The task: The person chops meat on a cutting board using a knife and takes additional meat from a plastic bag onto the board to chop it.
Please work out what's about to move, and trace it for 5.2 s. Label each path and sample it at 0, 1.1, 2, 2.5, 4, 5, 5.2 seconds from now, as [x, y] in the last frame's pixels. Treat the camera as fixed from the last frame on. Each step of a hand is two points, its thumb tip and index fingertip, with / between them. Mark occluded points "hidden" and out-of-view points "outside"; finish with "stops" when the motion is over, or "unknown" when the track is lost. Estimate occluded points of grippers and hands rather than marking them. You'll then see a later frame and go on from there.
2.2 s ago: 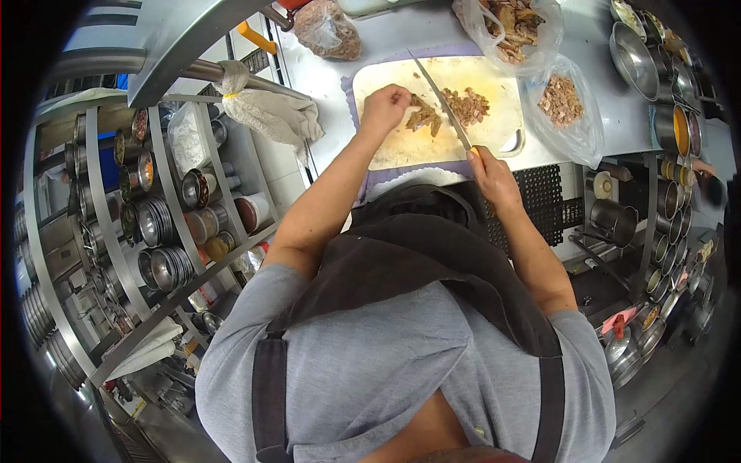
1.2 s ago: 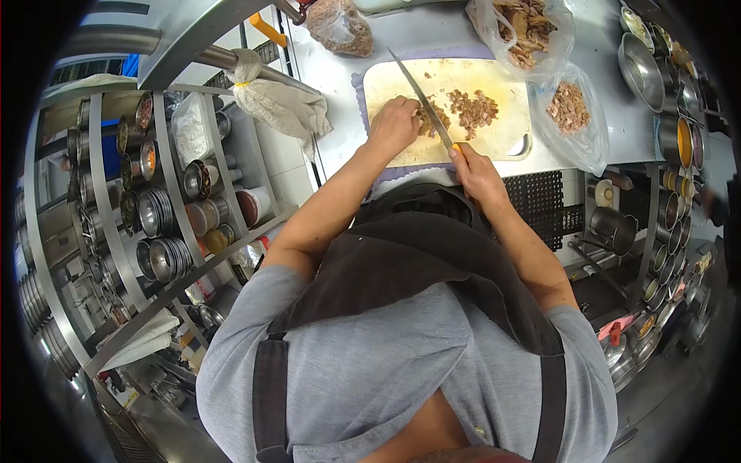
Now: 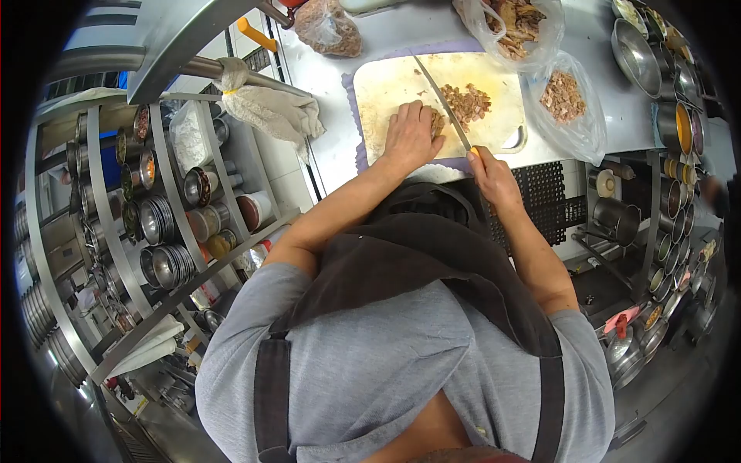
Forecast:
large knife with orange handle: [456, 124] [433, 112] [427, 110] [441, 131] [437, 116] [431, 101] [428, 95]
left hand: [439, 133]/[430, 107] [427, 121]/[427, 109] [422, 118]/[422, 110] [417, 119]/[414, 111] [416, 120]/[415, 111] [419, 99]/[419, 95] [417, 89]/[416, 85]
right hand: [471, 152]/[474, 151] [447, 128]/[451, 128] [441, 125]/[445, 129] [460, 152]/[465, 152] [451, 139]/[454, 135] [440, 118]/[446, 126] [437, 110]/[443, 121]

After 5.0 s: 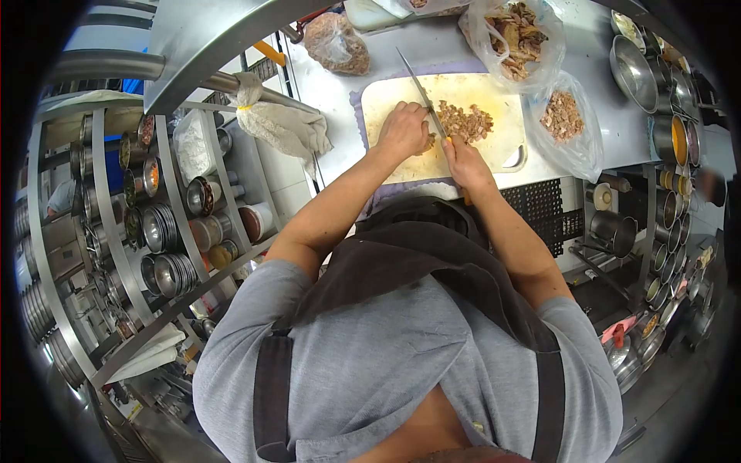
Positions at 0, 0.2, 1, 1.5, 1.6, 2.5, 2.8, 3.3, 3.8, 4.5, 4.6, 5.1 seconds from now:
large knife with orange handle: [437, 122] [434, 115] [463, 150] [438, 144] [437, 143] [421, 118] [437, 131] [424, 126] [442, 128] [429, 120] [428, 118] [450, 139]
left hand: [425, 119]/[424, 115] [423, 110]/[422, 105] [427, 113]/[436, 112] [426, 137]/[425, 133] [425, 138]/[425, 133] [418, 139]/[419, 133] [415, 138]/[415, 132] [417, 130]/[418, 126] [422, 129]/[421, 124] [421, 122]/[421, 121] [422, 123]/[422, 120] [401, 132]/[402, 128]
right hand: [445, 139]/[450, 146] [443, 131]/[448, 141] [475, 177]/[471, 185] [450, 161]/[454, 162] [449, 160]/[453, 163] [430, 132]/[436, 136] [450, 149]/[453, 149] [435, 143]/[441, 145] [454, 144]/[459, 147] [437, 134]/[443, 137] [438, 133]/[444, 137] [460, 156]/[461, 161]

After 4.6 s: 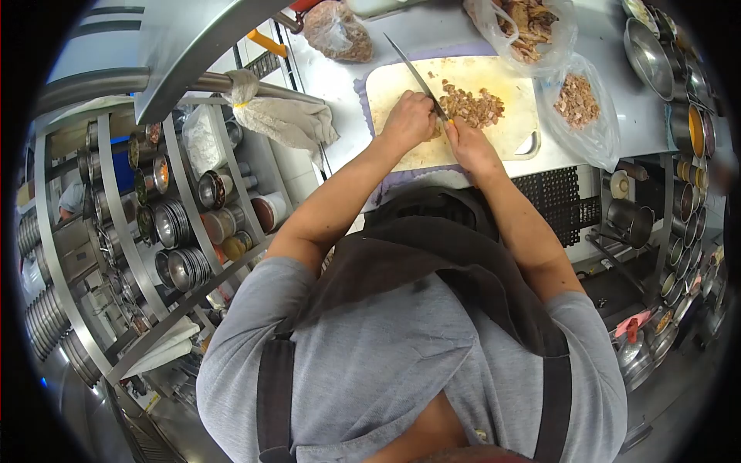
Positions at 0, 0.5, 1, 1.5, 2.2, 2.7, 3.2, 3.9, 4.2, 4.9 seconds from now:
large knife with orange handle: [435, 104] [459, 125] [450, 119] [441, 119] [443, 117] [490, 118] [495, 140] [502, 148] [503, 147] [476, 137]
pile of diced meat: [474, 108] [474, 108] [474, 108] [474, 108] [474, 108] [474, 108] [474, 108] [471, 120] [473, 117] [464, 93]
left hand: [429, 109]/[430, 107] [407, 119]/[408, 115] [438, 130]/[437, 127] [437, 129]/[436, 127] [433, 132]/[432, 129] [427, 115]/[434, 106] [398, 92]/[397, 81] [467, 98]/[460, 79] [481, 127]/[478, 100] [476, 88]/[471, 72]
right hand: [446, 119]/[453, 124] [470, 143]/[472, 148] [459, 137]/[463, 135] [454, 136]/[459, 137] [451, 136]/[457, 137] [497, 145]/[499, 143] [497, 171]/[505, 165] [504, 180]/[511, 167] [502, 184]/[508, 168] [478, 169]/[486, 145]

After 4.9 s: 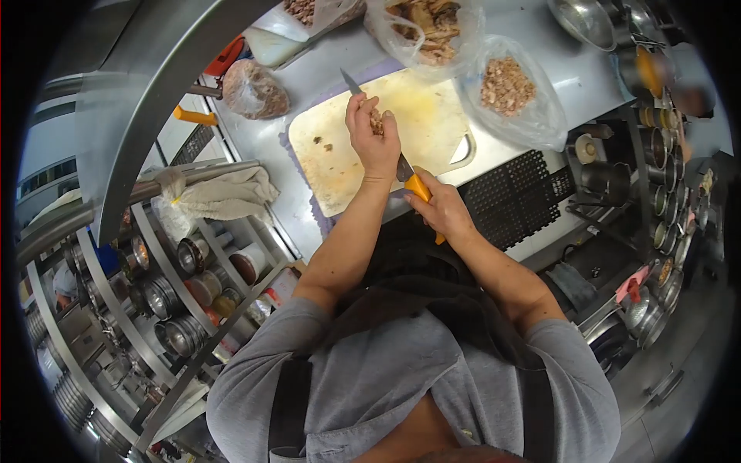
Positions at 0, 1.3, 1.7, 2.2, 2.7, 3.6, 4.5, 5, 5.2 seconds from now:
large knife with orange handle: [399, 162] [470, 154] [437, 171] [434, 179] [468, 169] [422, 133] [411, 124] stops
pile of diced meat: [376, 122] [509, 87] stops
small dark meat scraps: [322, 142] [322, 142] [322, 142] [322, 142] [322, 142] [322, 142] [304, 142] [313, 167] [320, 143]
left hand: [387, 112]/[377, 98] [382, 142]/[383, 127] [351, 150]/[352, 132] [387, 142]/[389, 128] [445, 116]/[450, 106] [309, 164]/[306, 150] [298, 143]/[301, 138] [299, 161]/[306, 156] [311, 140]/[311, 134]
right hand: [408, 195]/[413, 167] [481, 200]/[486, 175] [455, 213]/[457, 188] [445, 222]/[453, 197] [476, 224]/[485, 197] [441, 177]/[443, 150] [481, 231]/[485, 227] [485, 230]/[488, 222] [490, 255]/[493, 246]

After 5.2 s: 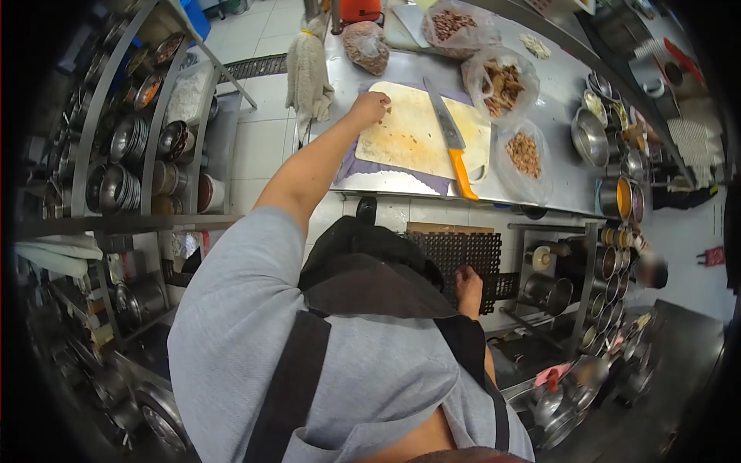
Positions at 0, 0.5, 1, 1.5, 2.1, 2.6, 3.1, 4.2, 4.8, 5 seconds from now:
left hand: [384, 102]/[385, 100] [373, 123]/[380, 121] [352, 145]/[352, 140] [515, 120]/[521, 118] [529, 117]/[534, 112] [487, 139]/[492, 142] [529, 121]/[536, 119] [197, 174]/[197, 173] [202, 99]/[205, 97] [216, 77]/[217, 75]
right hand: [459, 270]/[462, 266] [424, 344]/[426, 341] [419, 260]/[424, 257] [388, 315]/[390, 317] [442, 304]/[444, 303] [386, 334]/[389, 332] [408, 312]/[410, 311] [233, 124]/[248, 125] [275, 62]/[285, 66] [283, 41]/[294, 44]

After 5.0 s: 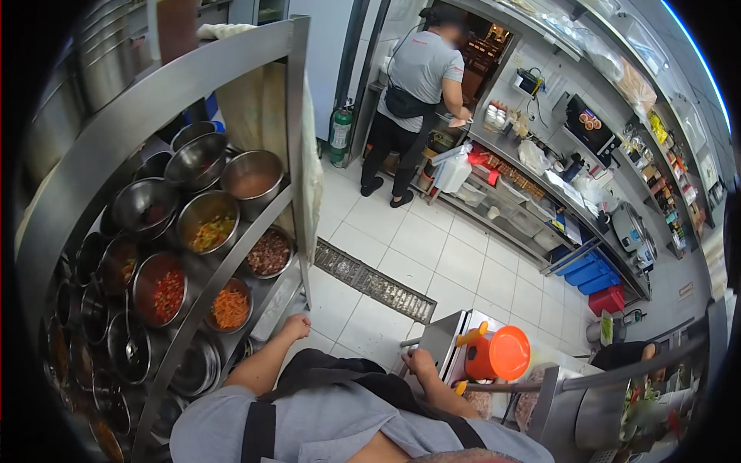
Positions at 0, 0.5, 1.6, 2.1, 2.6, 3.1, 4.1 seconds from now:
left hand: [308, 325]/[309, 322] [364, 282]/[361, 284] [335, 292]/[333, 289] [280, 329]/[279, 326] [277, 354]/[280, 353] [280, 377]/[282, 374] outside
right hand: [402, 352]/[409, 358] [417, 355]/[420, 361] [407, 324]/[412, 332] [507, 457]/[545, 435] unknown

